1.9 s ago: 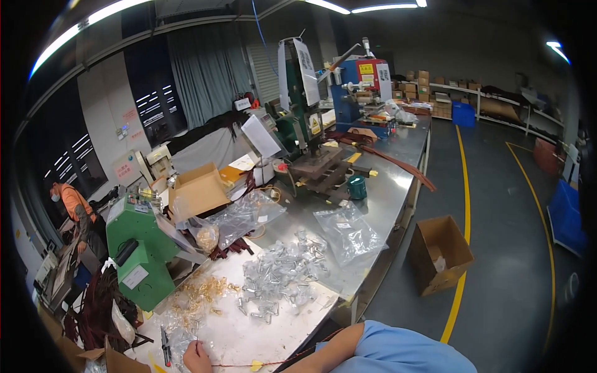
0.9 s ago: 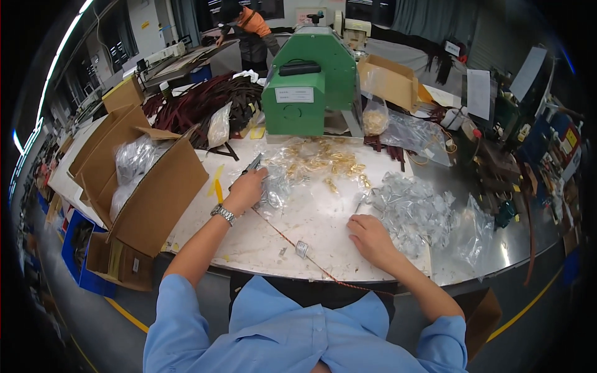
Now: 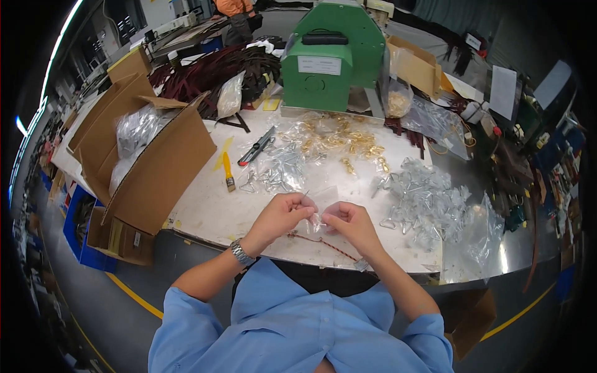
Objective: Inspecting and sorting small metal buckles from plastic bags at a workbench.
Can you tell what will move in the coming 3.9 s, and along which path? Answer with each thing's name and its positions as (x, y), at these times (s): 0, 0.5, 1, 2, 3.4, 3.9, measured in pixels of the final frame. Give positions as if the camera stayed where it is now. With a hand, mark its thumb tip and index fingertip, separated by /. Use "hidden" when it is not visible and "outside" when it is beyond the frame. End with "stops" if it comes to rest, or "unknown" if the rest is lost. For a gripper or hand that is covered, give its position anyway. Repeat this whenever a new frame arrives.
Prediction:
red braided cord with metal needle tip: (319, 242) (268, 239) (279, 239) (308, 250) (334, 259) (329, 258)
small clear plastic bag: (322, 210) (283, 188) (288, 189) (322, 226) (352, 216) (357, 215)
silver triangular metal buckle: (248, 185) (248, 185) (256, 184) (323, 206) (348, 215) (330, 214)
left hand: (311, 208)/(314, 211) (237, 181)/(237, 182) (246, 191)/(247, 187) (317, 204)/(316, 204) (346, 224)/(349, 228) (331, 216)/(336, 217)
right hand: (323, 215)/(321, 212) (290, 207)/(284, 195) (295, 208)/(287, 199) (320, 218)/(322, 224) (365, 206)/(348, 207) (369, 208)/(351, 208)

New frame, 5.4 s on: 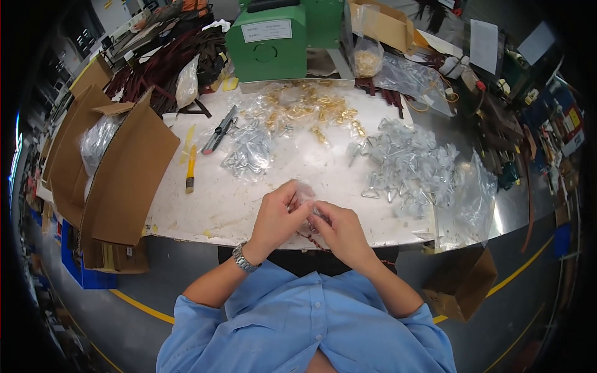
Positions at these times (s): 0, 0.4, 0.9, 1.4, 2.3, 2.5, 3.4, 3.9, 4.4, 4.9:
red braided cord with metal needle tip: (313, 242) (299, 238) (321, 255) (316, 246) (261, 217) (265, 221) (270, 228) (286, 236) (288, 237) (319, 254)
small clear plastic bag: (306, 200) (308, 209) (312, 228) hidden hidden hidden hidden hidden hidden hidden
small clear plastic bag: hidden hidden hidden hidden (266, 173) (266, 173) (282, 161) (296, 194) (286, 193) (287, 194)
silver triangular metal buckle: hidden hidden hidden hidden (242, 160) (242, 163) (264, 174) (294, 182) (282, 182) (289, 191)
left hand: (310, 202)/(308, 201) (287, 205)/(297, 205) (306, 230)/(322, 226) (309, 204)/(322, 196) (239, 166)/(233, 161) (244, 168)/(238, 162) (254, 175)/(253, 173) (276, 192)/(275, 189) (277, 196)/(284, 193) (284, 204)/(288, 204)
right hand: (313, 219)/(310, 209) (321, 227)/(310, 229) (316, 228)/(311, 235) (385, 175)/(385, 169) (287, 234)/(279, 221) (283, 212)/(276, 194) (284, 175)/(282, 148) (293, 183)/(290, 186) (282, 176)/(279, 175) (296, 178)/(284, 181)

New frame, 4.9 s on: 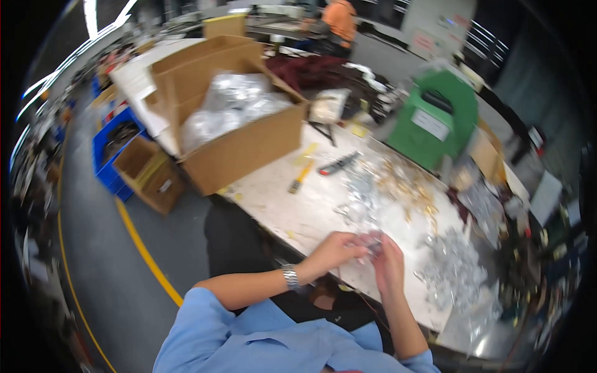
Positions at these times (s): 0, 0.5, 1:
red braided cord with metal needle tip: (366, 300) (344, 276) (349, 288)
small clear plastic bag: (369, 245) (368, 245) (382, 249)
silver triangular metal buckle: (373, 244) (376, 241) (386, 249)
left hand: (366, 251)/(367, 253) (369, 244)/(367, 249) (383, 251)/(382, 256)
right hand: (387, 238)/(375, 235) (390, 238)/(377, 234) (402, 243)/(389, 237)

